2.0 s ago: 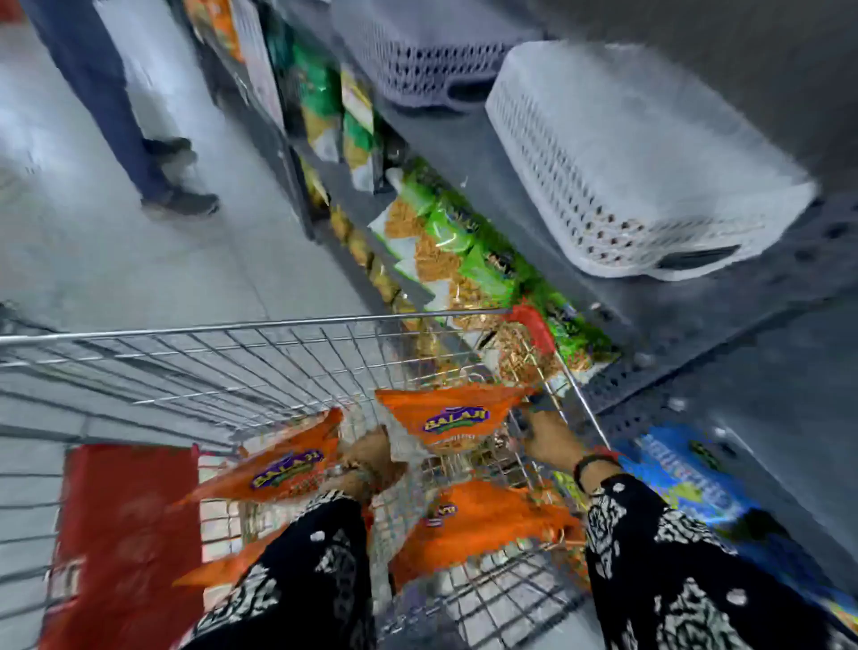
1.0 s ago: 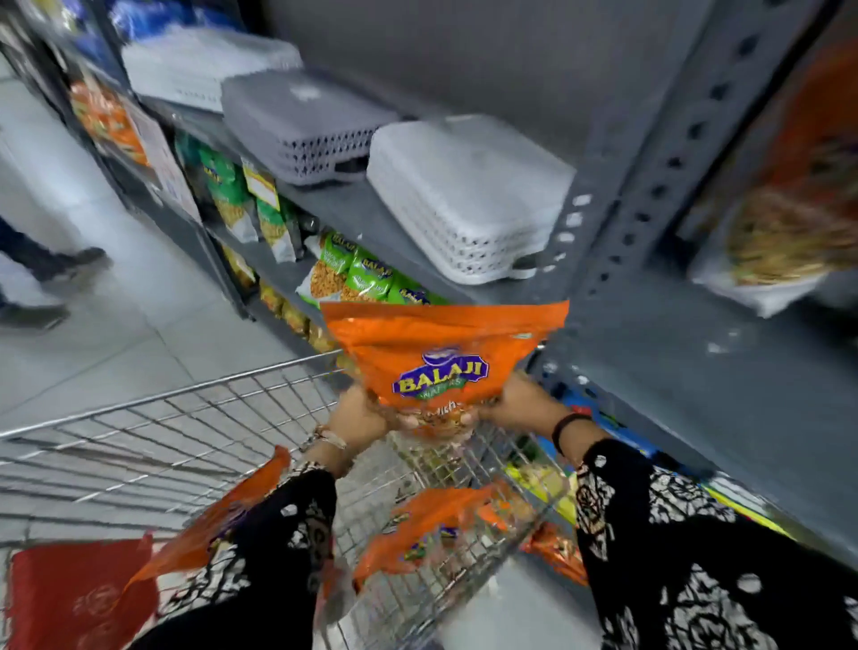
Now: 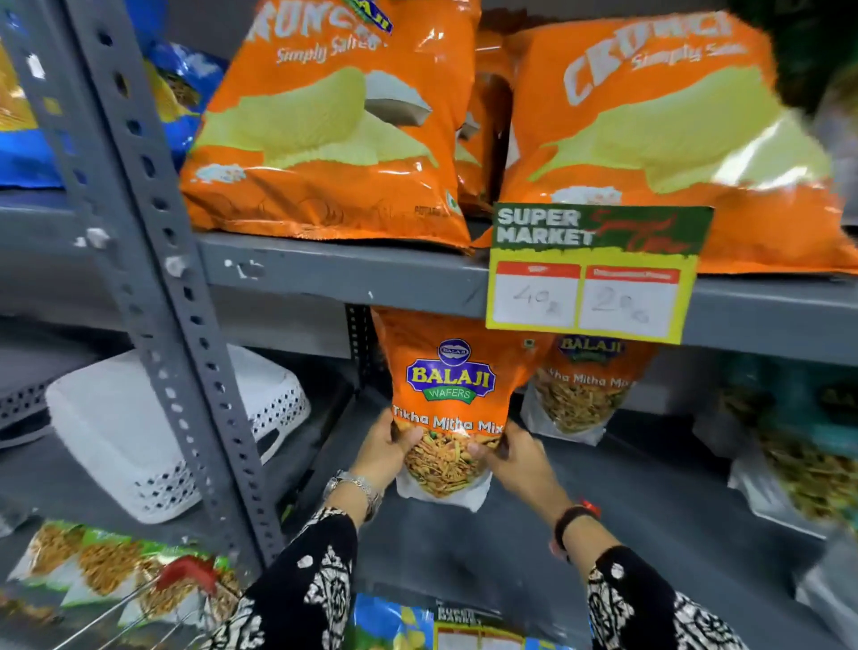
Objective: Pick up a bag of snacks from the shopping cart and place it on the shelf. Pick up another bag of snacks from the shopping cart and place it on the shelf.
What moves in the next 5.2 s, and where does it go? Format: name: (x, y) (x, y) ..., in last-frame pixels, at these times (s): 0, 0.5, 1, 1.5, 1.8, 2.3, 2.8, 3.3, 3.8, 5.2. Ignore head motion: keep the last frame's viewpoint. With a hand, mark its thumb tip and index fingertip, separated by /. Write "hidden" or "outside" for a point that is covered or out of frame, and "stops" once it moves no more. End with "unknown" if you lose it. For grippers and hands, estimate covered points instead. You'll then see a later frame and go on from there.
orange Balaji snack bag: (450, 399) (453, 380) (432, 376) stops
orange Balaji snack bag: outside outside outside outside outside outside (173, 625) (520, 473) (621, 427) hidden
left hand: (420, 429)/(416, 413) (427, 417)/(412, 391) outside outside outside outside outside (526, 579)/(477, 501) (611, 471)/(575, 433) unknown
right hand: (465, 443)/(474, 422) (465, 423)/(486, 399) outside outside outside outside outside/(221, 604) (547, 589)/(568, 486) (623, 484)/(645, 435) outside

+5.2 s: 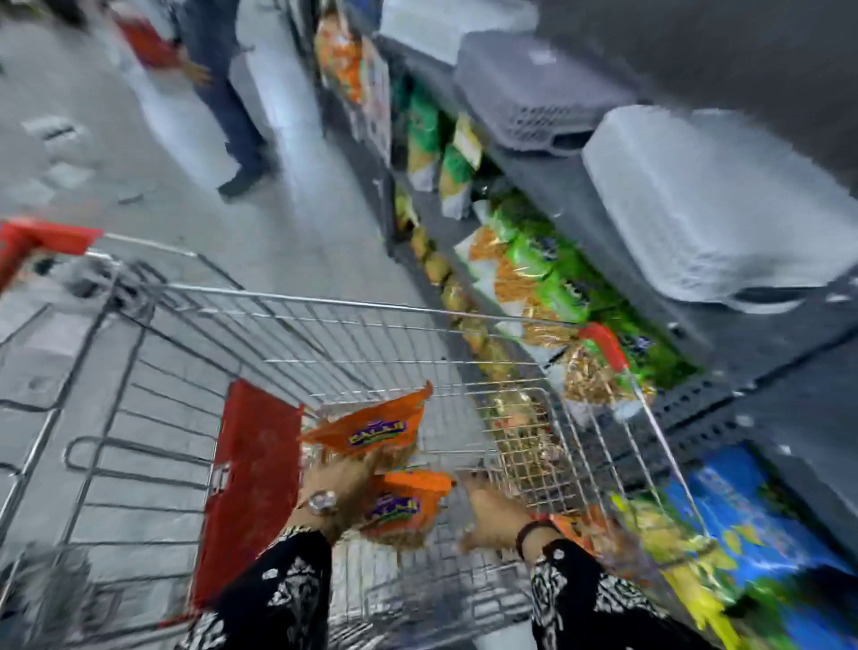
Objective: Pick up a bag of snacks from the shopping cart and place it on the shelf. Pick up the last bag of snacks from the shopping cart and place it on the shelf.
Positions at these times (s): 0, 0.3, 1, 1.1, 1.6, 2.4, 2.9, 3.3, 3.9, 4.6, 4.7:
orange Balaji snack bag: hidden (390, 482) (384, 479) (387, 470) (557, 434) outside outside stops
orange Balaji snack bag: (375, 432) (375, 432) (375, 432) (375, 432) (375, 432) (375, 432) (375, 432) (375, 432) (375, 432) (415, 402) (439, 398)
right hand: (452, 542)/(457, 466) (411, 507)/(410, 475) (401, 493)/(405, 476) (406, 489)/(409, 471) (570, 493)/(571, 458) outside outside (692, 577)/(713, 530) (413, 466)/(425, 416) (431, 437)/(438, 414) (457, 437)/(467, 409)

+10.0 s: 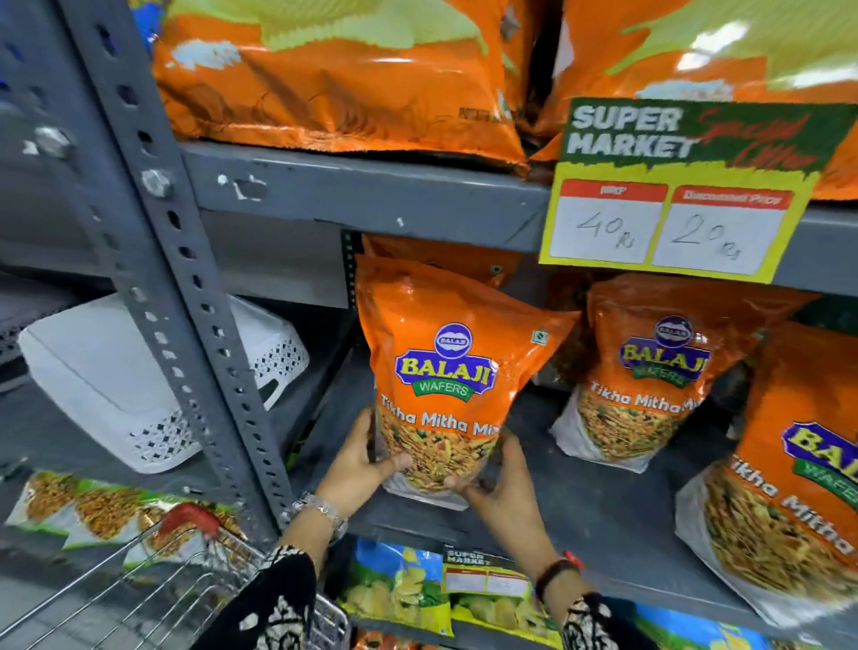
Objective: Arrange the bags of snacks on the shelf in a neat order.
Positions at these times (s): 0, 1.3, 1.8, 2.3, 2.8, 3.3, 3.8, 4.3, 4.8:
orange Balaji snack bag: (653, 373) (653, 373) (643, 371) (609, 363) (621, 359) (644, 297) stops
orange Balaji snack bag: (442, 382) (390, 375) stops
orange Balaji snack bag: (798, 469) (798, 469) (798, 469) (798, 469) (798, 469) (815, 482) (675, 442) (626, 423) (617, 421)
left hand: (414, 456)/(390, 403) (577, 465)/(550, 412) (614, 414)/(586, 378) (576, 423)/(546, 375) (616, 419)/(536, 377) (745, 532)/(693, 446) (645, 518)/(598, 449) (587, 510)/(551, 442) (580, 508)/(549, 442)
right hand: (441, 480)/(477, 423) (659, 433)/(677, 409) (641, 407)/(680, 393) (592, 434)/(632, 394) (598, 448)/(635, 413) (805, 586)/outside (677, 536)/(713, 481) (621, 528)/(658, 473) (613, 524)/(649, 469)

